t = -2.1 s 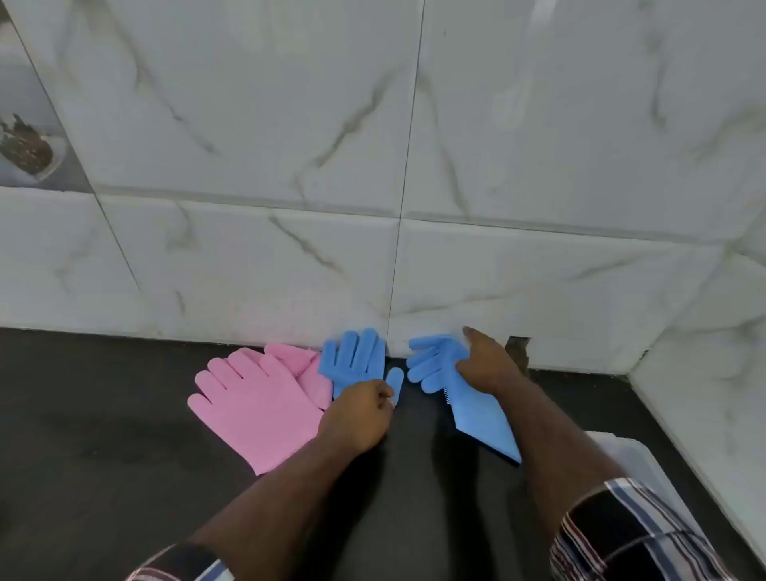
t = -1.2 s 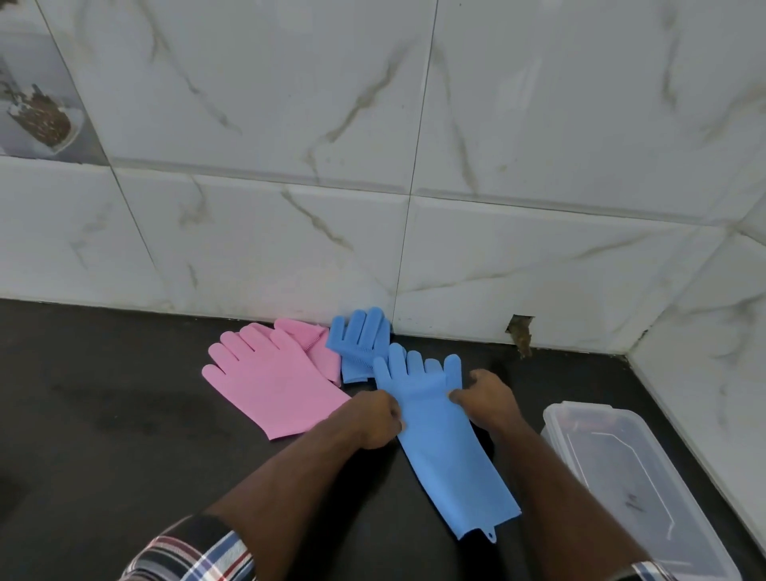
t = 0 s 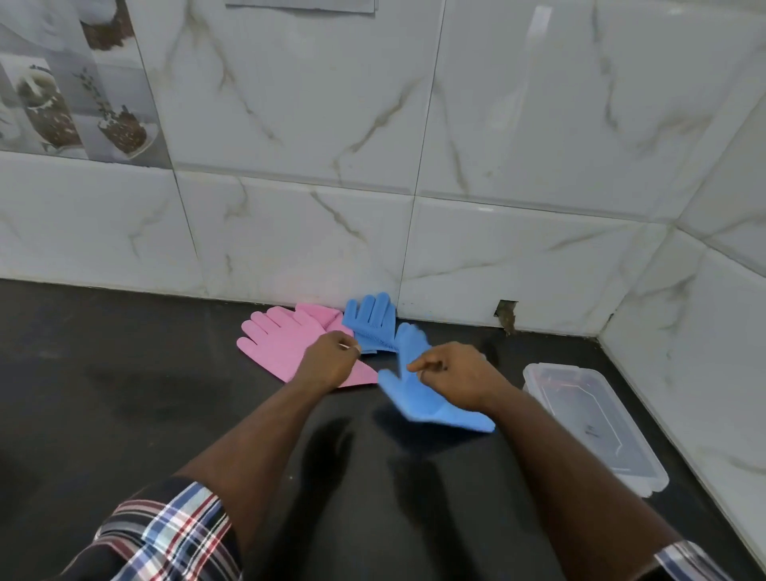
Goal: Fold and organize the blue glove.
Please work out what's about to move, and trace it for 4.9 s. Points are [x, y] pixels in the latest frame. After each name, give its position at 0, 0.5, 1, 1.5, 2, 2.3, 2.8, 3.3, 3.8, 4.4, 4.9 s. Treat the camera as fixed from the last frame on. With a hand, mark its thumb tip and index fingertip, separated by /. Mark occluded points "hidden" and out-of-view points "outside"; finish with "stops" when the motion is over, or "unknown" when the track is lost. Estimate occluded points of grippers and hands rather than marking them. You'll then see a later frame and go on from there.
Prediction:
blue rubber glove: [425, 395] [418, 403] [422, 416] [411, 415] [428, 430] [435, 434] [401, 457] [409, 460] [394, 474] stops
left hand: [355, 346]/[356, 346] [379, 414]/[389, 392] [404, 406]/[389, 412] [390, 431]/[365, 446] [361, 416]/[374, 386] [363, 415]/[367, 405] [355, 388]/[335, 413] [340, 450]/[343, 429] [343, 439]/[336, 435] [291, 420]/[294, 412] [304, 338]/[303, 313]
right hand: [427, 372]/[410, 368] [446, 428]/[440, 414] [449, 433]/[454, 419] [416, 440]/[425, 412] [473, 419]/[491, 376] [416, 471]/[417, 451] [406, 471]/[398, 458] [397, 485]/[392, 465] [395, 481]/[384, 467] [399, 463]/[394, 447] [403, 431]/[397, 421]

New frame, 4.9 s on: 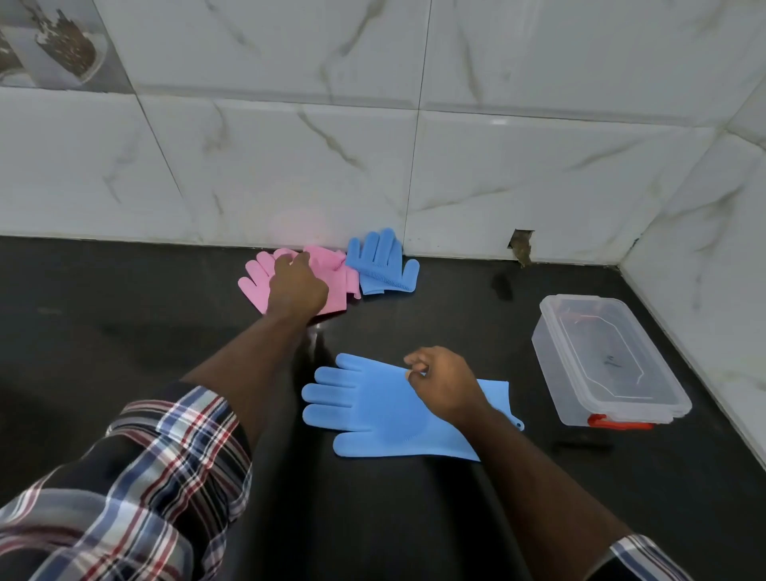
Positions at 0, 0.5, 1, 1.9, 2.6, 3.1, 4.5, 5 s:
blue rubber glove: [382, 266] [382, 263] [390, 267] [426, 271] [390, 279] [404, 319] [384, 364] [395, 366]
left hand: [306, 280]/[302, 254] [355, 272]/[350, 255] [373, 260]/[369, 267] [395, 227]/[390, 217] [383, 247]/[386, 254] [366, 306]/[370, 312] [327, 397]/[329, 382] [334, 361]/[332, 367]
right hand: [414, 368]/[408, 359] [410, 338]/[405, 330] [415, 307]/[420, 297] [449, 258]/[462, 240] [433, 301]/[439, 281] [487, 343]/[478, 325] [469, 385]/[457, 382] [480, 358]/[477, 359]

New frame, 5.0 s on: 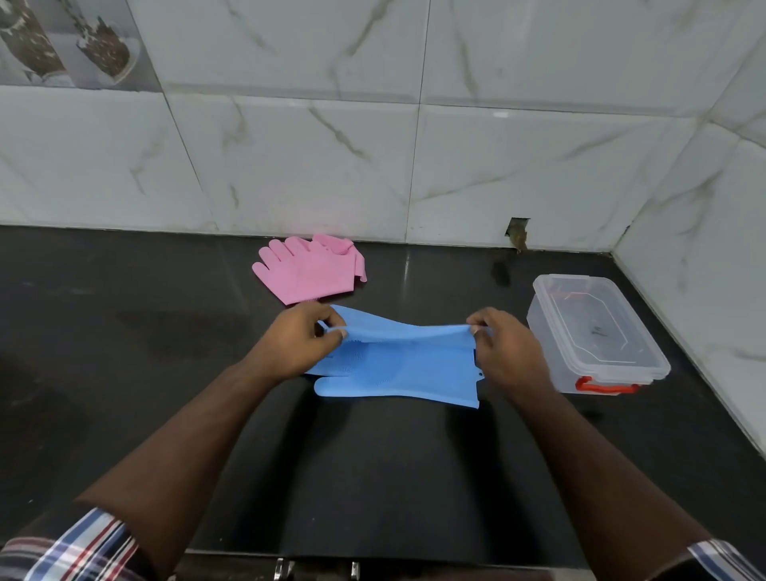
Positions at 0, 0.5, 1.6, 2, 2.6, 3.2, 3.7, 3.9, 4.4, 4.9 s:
blue rubber glove: [397, 334] [393, 355] [416, 346] [415, 348] [415, 354] [413, 354] [413, 348] stops
left hand: [343, 328]/[341, 333] [305, 338]/[298, 330] [327, 340]/[326, 328] [365, 373]/[366, 360] [359, 362]/[354, 369] [325, 332]/[319, 331] [311, 332]/[312, 336] [310, 343]/[310, 344] [326, 335]/[318, 335] [326, 333]/[326, 324]
right hand: [475, 327]/[473, 328] [478, 361]/[488, 345] [491, 346]/[499, 329] [475, 381]/[471, 371] [477, 373]/[475, 370] [497, 345]/[504, 330] [504, 318]/[506, 323] [490, 328]/[497, 314] [491, 345]/[496, 333] [488, 358]/[504, 357]

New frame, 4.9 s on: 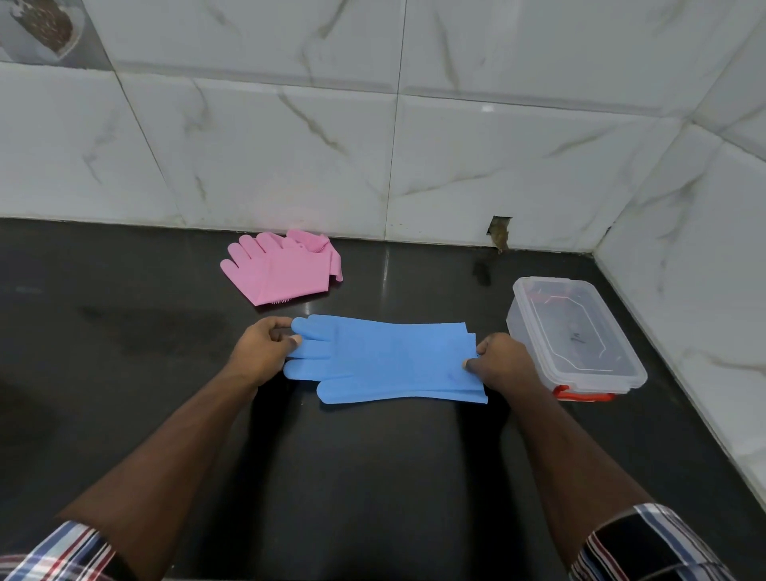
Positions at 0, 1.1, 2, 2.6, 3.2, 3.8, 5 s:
blue rubber glove: [389, 394] [392, 391] [391, 390] [393, 383] [391, 368] stops
left hand: [296, 338]/[296, 328] [295, 341]/[295, 329] [284, 343]/[297, 335] [288, 350]/[291, 339] [290, 334]/[287, 341] [376, 391]/[368, 337] [323, 307]/[326, 311]
right hand: [466, 363]/[482, 362] [477, 366]/[485, 359] [474, 340]/[472, 338] [479, 326]/[480, 328] [421, 354]/[421, 340] [413, 357]/[413, 340] [373, 375]/[373, 369]

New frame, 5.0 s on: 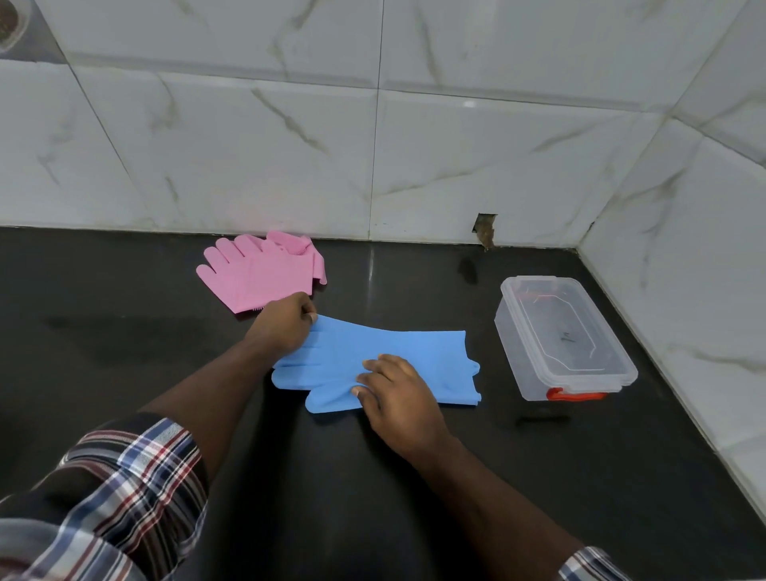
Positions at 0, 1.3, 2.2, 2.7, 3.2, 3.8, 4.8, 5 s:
blue rubber glove: [359, 395] [359, 395] [359, 395] [359, 395] [359, 395] [393, 393] [391, 386] [380, 383]
blue rubber glove: [373, 359] [380, 364] [380, 364] [380, 364] [388, 363] [390, 365] [387, 366] [383, 365]
left hand: [307, 313]/[310, 317] [363, 356]/[352, 322] [347, 365]/[333, 322] [381, 364]/[367, 323] [386, 372]/[372, 328] [389, 376]/[374, 329] [383, 398]/[372, 329] [379, 396]/[372, 328]
right hand: [361, 384]/[360, 377] [395, 362]/[404, 329] [396, 365]/[403, 331] [447, 336]/[448, 331] [456, 344]/[472, 340] [456, 368]/[471, 328] [457, 386]/[456, 322] [450, 368]/[443, 300]

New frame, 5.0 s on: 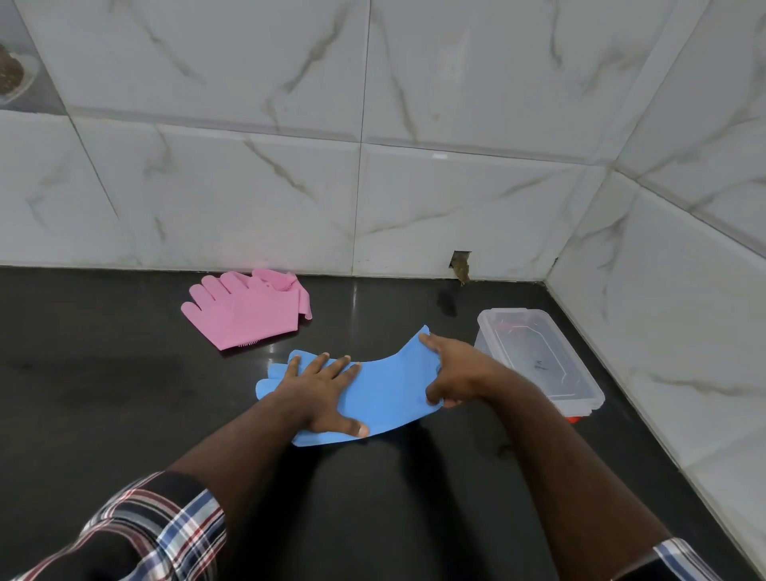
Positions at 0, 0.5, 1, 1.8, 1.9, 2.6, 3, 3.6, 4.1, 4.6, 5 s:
blue rubber glove: [373, 410] [353, 409] [313, 421] [307, 430] [303, 430] [274, 430] [299, 429] [298, 427] [299, 427] [299, 425] [305, 405]
blue rubber glove: [371, 395] [361, 394] [333, 404] [305, 391] [300, 392] [286, 389] [296, 391] [292, 389] [292, 391] [291, 388] [298, 369]
left hand: [365, 428]/[357, 361] [367, 426]/[360, 359] [391, 348]/[373, 347] [273, 375]/[270, 394] [273, 379]/[268, 398] [282, 383]/[272, 401] [268, 378]/[272, 398] [273, 365]/[267, 385] [260, 367]/[249, 390] [260, 366]/[254, 390] [269, 355]/[273, 381]
right hand: [433, 397]/[424, 332] [398, 386]/[392, 319] [385, 387]/[368, 342] [346, 385]/[355, 359] [330, 388]/[344, 356] [289, 399]/[303, 364] [341, 379]/[356, 375] [330, 389]/[341, 379] [324, 386]/[337, 383] [312, 385]/[313, 380] [317, 367]/[318, 351]

